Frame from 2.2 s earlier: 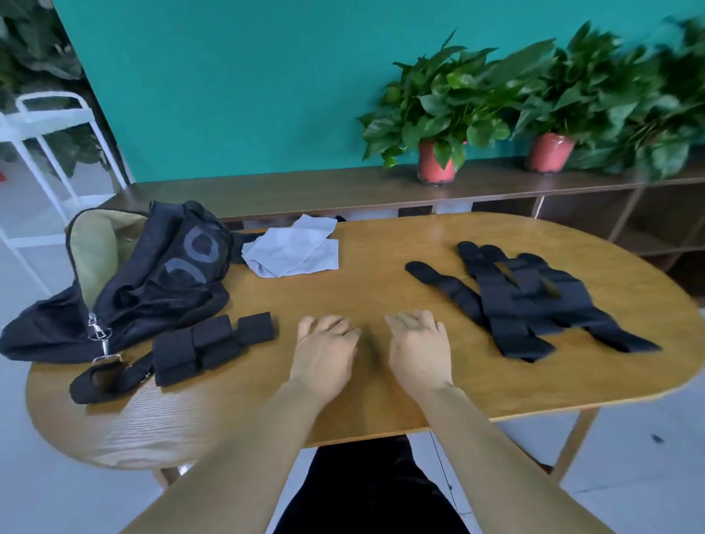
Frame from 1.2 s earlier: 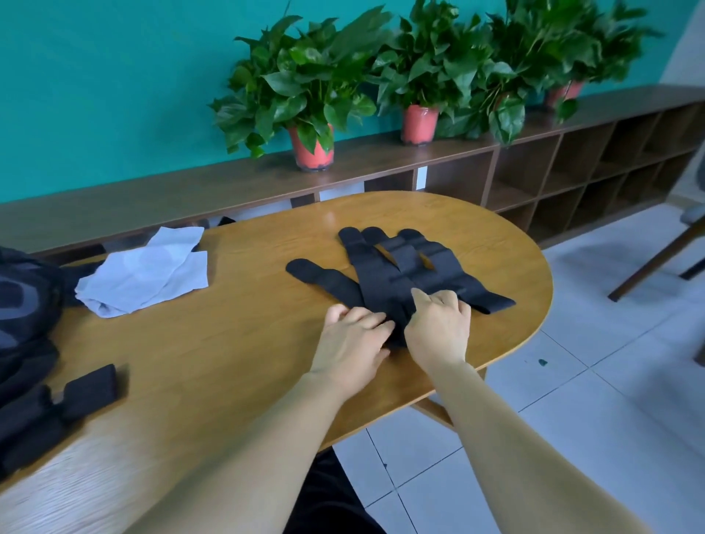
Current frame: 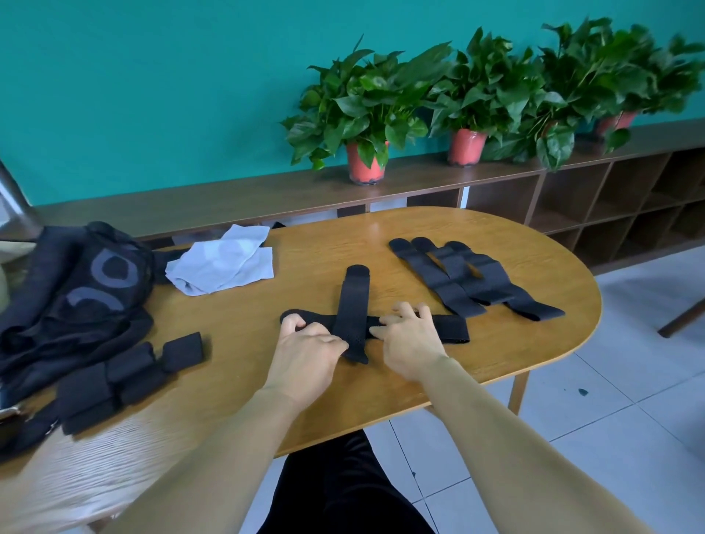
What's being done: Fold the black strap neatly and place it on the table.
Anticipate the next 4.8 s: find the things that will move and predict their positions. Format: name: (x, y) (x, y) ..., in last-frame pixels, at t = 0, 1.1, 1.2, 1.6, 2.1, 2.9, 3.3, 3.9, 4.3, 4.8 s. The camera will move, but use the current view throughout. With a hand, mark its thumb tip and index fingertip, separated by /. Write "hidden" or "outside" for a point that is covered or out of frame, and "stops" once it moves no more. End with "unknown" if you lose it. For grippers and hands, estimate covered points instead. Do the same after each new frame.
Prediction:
black elastic strap: (352, 314) (268, 335) (267, 340) (288, 337) (284, 339) (274, 348) (267, 353) (272, 344) (278, 342) (282, 341)
black elastic strap: (374, 327) (418, 308) (414, 307) (415, 307) (421, 313) stops
left hand: (310, 367)/(332, 367) (241, 402)/(257, 405) (245, 402)/(261, 406) (276, 398)/(287, 398) (291, 378)/(301, 374) (279, 403)/(290, 395) (282, 415)/(284, 382) (277, 388)/(268, 355) (281, 364)/(267, 343) (281, 366)/(269, 356)
right hand: (385, 335)/(373, 332) (411, 318)/(411, 311) (409, 318)/(409, 310) (407, 319)/(407, 309) (314, 340)/(303, 340) (291, 331)/(277, 314) (308, 341)/(282, 324) (296, 369)/(297, 336) (302, 376)/(304, 347) (310, 377)/(305, 360)

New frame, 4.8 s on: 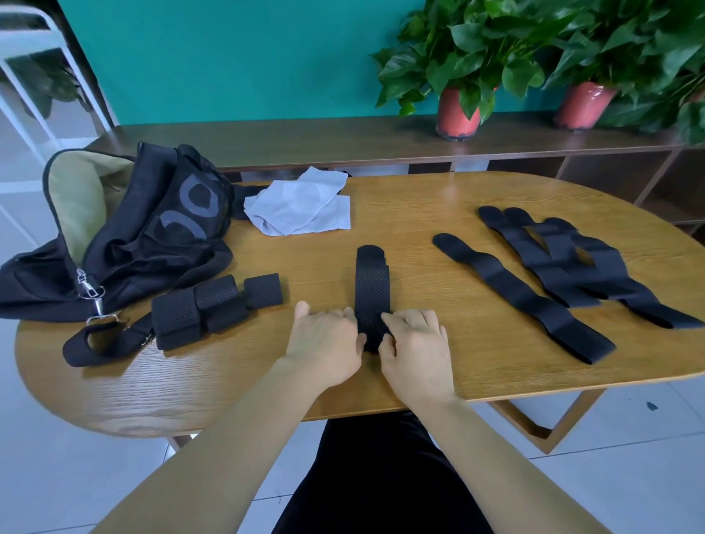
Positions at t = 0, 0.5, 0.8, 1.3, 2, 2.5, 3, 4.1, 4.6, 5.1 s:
black elastic strap: (372, 299) (373, 296) (371, 293) (367, 288) (367, 285) (366, 286) (362, 297) (355, 289) (357, 301) (359, 299)
left hand: (362, 323)/(346, 310) (368, 343)/(375, 312) (372, 320)/(375, 306) (359, 313)/(351, 282) (355, 310)/(361, 282) (363, 324)/(372, 296) (352, 317)/(346, 286) (341, 318)/(358, 287) (351, 323)/(356, 297) (341, 303)/(337, 275)
right hand: (390, 341)/(386, 322) (381, 347)/(383, 338) (401, 332)/(390, 304) (394, 312)/(395, 301) (392, 322)/(390, 303) (388, 327)/(382, 323) (378, 319)/(384, 296) (377, 327)/(374, 323) (378, 327)/(366, 305) (373, 299)/(381, 283)

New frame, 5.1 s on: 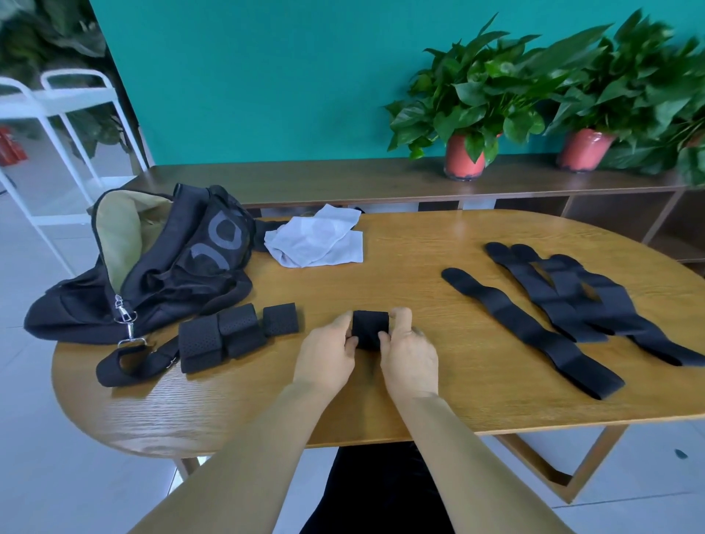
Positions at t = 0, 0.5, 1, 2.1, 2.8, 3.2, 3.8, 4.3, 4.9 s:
black elastic strap: (370, 329) (370, 330) (369, 328) (283, 306) (280, 313) stops
black elastic strap: (528, 328) (528, 328) (528, 328) (528, 328) (528, 328) (528, 328) (514, 326) (448, 333) (435, 334)
left hand: (354, 332)/(350, 306) (355, 321)/(361, 308) (350, 327)/(358, 311) (262, 330)/(268, 313) (260, 328)/(271, 311) (349, 336)/(351, 310) (459, 345)/(452, 313) (414, 337)/(411, 314) (434, 374)/(438, 351)
right hand: (384, 329)/(392, 314) (385, 346)/(383, 340) (391, 337)/(383, 326) (297, 317)/(289, 307) (300, 327)/(287, 311) (369, 324)/(356, 304) (525, 338)/(520, 328) (474, 331)/(464, 331) (458, 352)/(442, 352)

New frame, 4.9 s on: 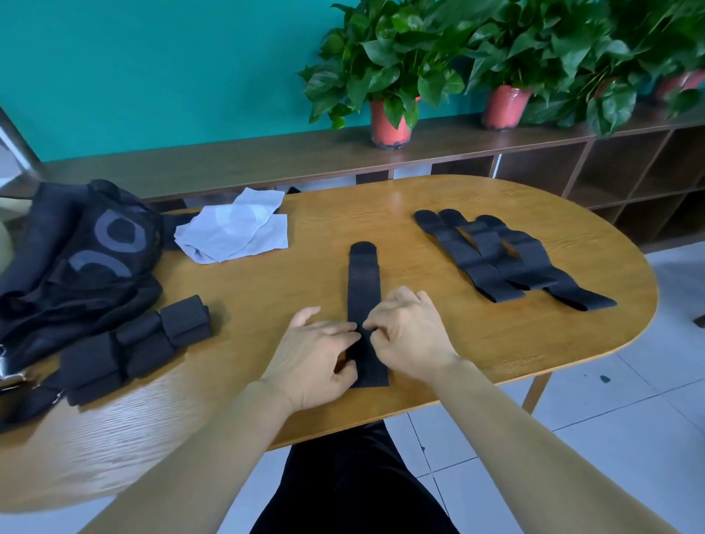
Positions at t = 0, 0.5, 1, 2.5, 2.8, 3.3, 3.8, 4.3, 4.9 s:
black elastic strap: (365, 314) (339, 320) (324, 322) (321, 304) (322, 303) (316, 307) (309, 301) stops
left hand: (354, 360)/(364, 332) (324, 374)/(328, 352) (306, 381)/(310, 357) (305, 344)/(303, 319) (305, 341)/(311, 320) (301, 347)/(311, 329) (300, 332)/(290, 300) (296, 330)/(298, 305) (301, 342)/(307, 312)
right hand: (381, 332)/(366, 333) (337, 304)/(321, 292) (322, 294)/(308, 282) (332, 351)/(339, 329) (340, 354)/(334, 349) (337, 358)/(330, 333) (333, 328)/(332, 312) (331, 343)/(326, 319) (321, 342)/(315, 320)

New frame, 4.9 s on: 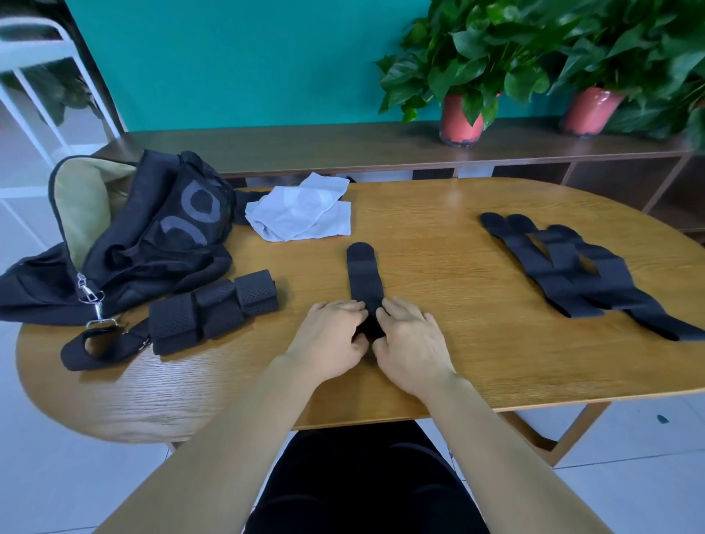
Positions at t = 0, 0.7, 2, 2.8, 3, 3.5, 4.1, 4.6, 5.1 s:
black elastic strap: (367, 290) (369, 296) (368, 294) (368, 307) (368, 308) (366, 311) (363, 308) (269, 342) (217, 350)
left hand: (364, 328)/(370, 299) (347, 313)/(349, 315) (358, 327)/(365, 296) (346, 310)/(340, 330) (350, 304)/(345, 328) (353, 299)/(342, 322) (344, 324)/(353, 301) (238, 374)/(240, 384) (177, 382)/(168, 401)
right hand: (384, 331)/(378, 309) (384, 317)/(385, 319) (380, 326)/(370, 308) (384, 305)/(386, 312) (386, 302)/(389, 312) (385, 310)/(380, 298) (369, 318)/(363, 313) (264, 361)/(258, 350) (197, 375)/(200, 376)

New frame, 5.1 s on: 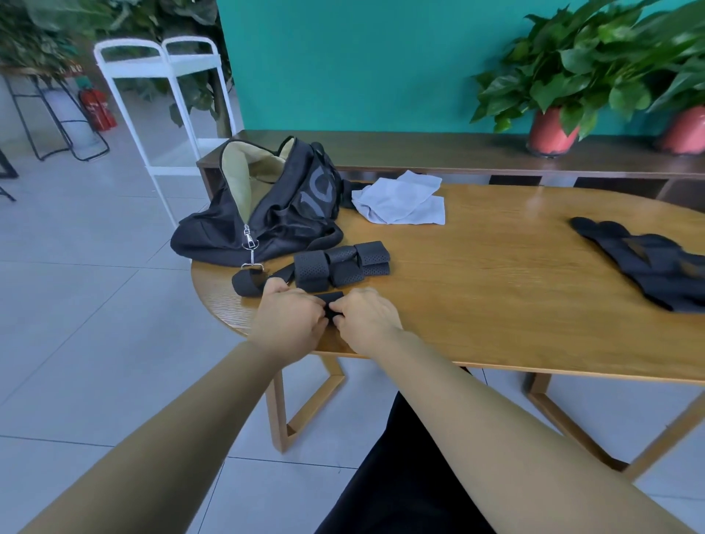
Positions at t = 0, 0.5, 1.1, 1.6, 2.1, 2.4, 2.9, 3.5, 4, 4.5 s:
black elastic strap: (329, 304) (322, 308) (312, 314) stops
black elastic strap: (631, 264) (631, 264) (631, 264) (637, 259) (569, 261) (536, 266) (527, 282) (495, 279) (485, 281) (493, 277)
left hand: (318, 313)/(309, 327) (364, 294)/(366, 294) (552, 291)/(547, 289) (576, 294)/(573, 291) (525, 291)/(525, 294) (511, 286)/(503, 300) (541, 307)/(543, 299) (506, 318)/(503, 285) (503, 315)/(497, 285) (497, 286)/(499, 280)
right hand: (338, 308)/(335, 312) (401, 293)/(389, 282) (609, 290)/(604, 288) (647, 290)/(637, 288) (570, 294)/(561, 292) (544, 299)/(532, 298) (579, 290)/(554, 281) (510, 299)/(491, 284) (504, 265)/(482, 253) (527, 258)/(502, 232)

